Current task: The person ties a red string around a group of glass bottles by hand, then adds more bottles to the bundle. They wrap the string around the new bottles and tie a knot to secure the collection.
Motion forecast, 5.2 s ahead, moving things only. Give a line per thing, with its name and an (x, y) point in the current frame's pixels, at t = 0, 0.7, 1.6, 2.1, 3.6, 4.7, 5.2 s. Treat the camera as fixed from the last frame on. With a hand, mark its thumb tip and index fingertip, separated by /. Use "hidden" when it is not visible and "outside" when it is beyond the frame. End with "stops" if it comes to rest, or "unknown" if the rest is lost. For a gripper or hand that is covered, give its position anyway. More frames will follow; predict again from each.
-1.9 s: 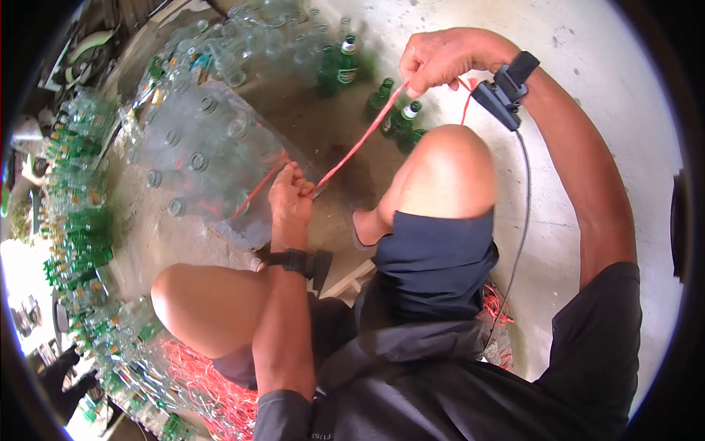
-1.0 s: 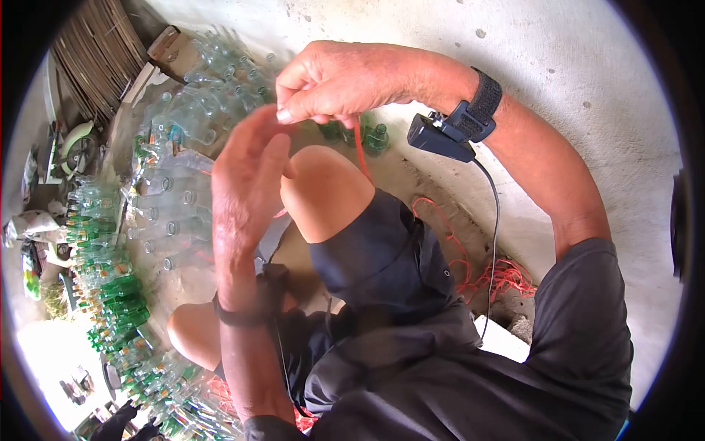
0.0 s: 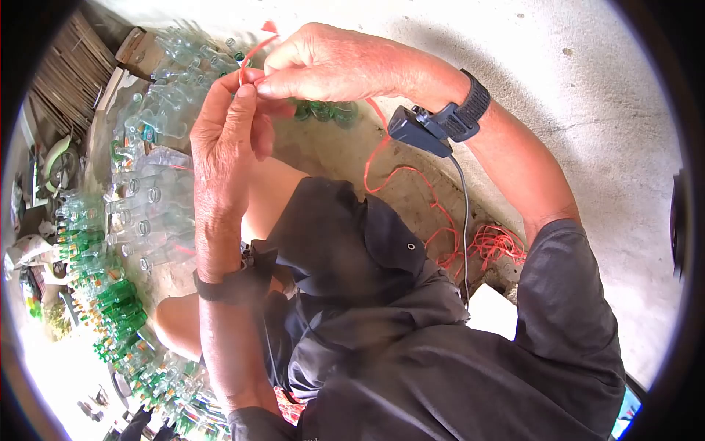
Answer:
red string: (253, 61) (225, 31) (225, 81) (307, 108) (223, 89) (216, 94) (295, 126)
left hand: (248, 83)/(270, 80) (162, 104)/(176, 94) (183, 98)/(200, 89) (297, 102)/(306, 113) (204, 99)/(218, 98) (192, 104)/(205, 101) (269, 102)/(284, 108)
right hand: (266, 93)/(288, 98) (398, 68)/(403, 88) (412, 119)/(419, 139) (318, 106)/(327, 126) (367, 109)/(376, 129) (346, 67)/(351, 88) (304, 93)/(323, 107)

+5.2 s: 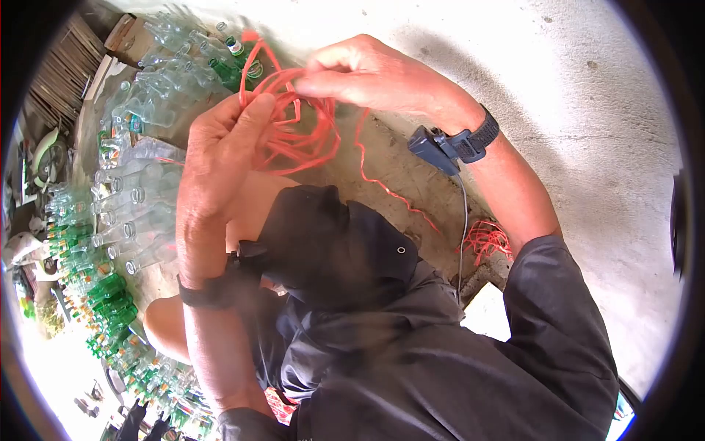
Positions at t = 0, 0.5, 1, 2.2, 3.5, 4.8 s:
red string: (289, 119) (224, 78) (279, 51) (248, 166) stops
clear glass bottle: hidden hidden hidden (110, 291) (131, 250) (131, 255)
left hand: (261, 96)/(277, 102) (181, 82)/(194, 81) (226, 80)/(238, 85) (136, 279)/(140, 267) (134, 250)/(127, 238) (136, 251)/(132, 244)
right hand: (302, 87)/(322, 101) (374, 73)/(374, 90) (241, 103)/(219, 78) (275, 152)/(274, 160) (127, 167)/(127, 154) (138, 188)/(131, 179)

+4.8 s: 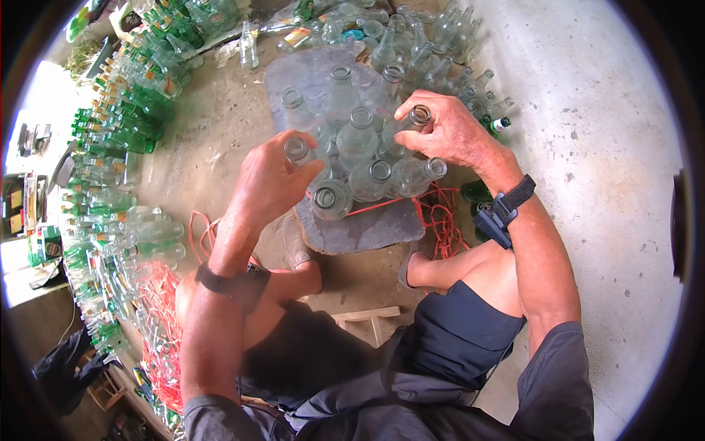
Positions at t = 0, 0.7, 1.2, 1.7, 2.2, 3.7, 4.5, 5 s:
left hand: (316, 165)/(311, 149) (312, 168)/(307, 152) (310, 170)/(303, 153) (312, 170)/(307, 152) (309, 168)/(304, 147) (319, 164)/(316, 131) (331, 148)/(329, 116) (330, 149)/(330, 118)
right hand: (402, 135)/(403, 118) (404, 132)/(405, 116) (409, 137)/(409, 116) (406, 135)/(415, 112) (360, 134)/(361, 99) (337, 134)/(349, 125) (505, 83)/(506, 81) (467, 98)/(473, 84)

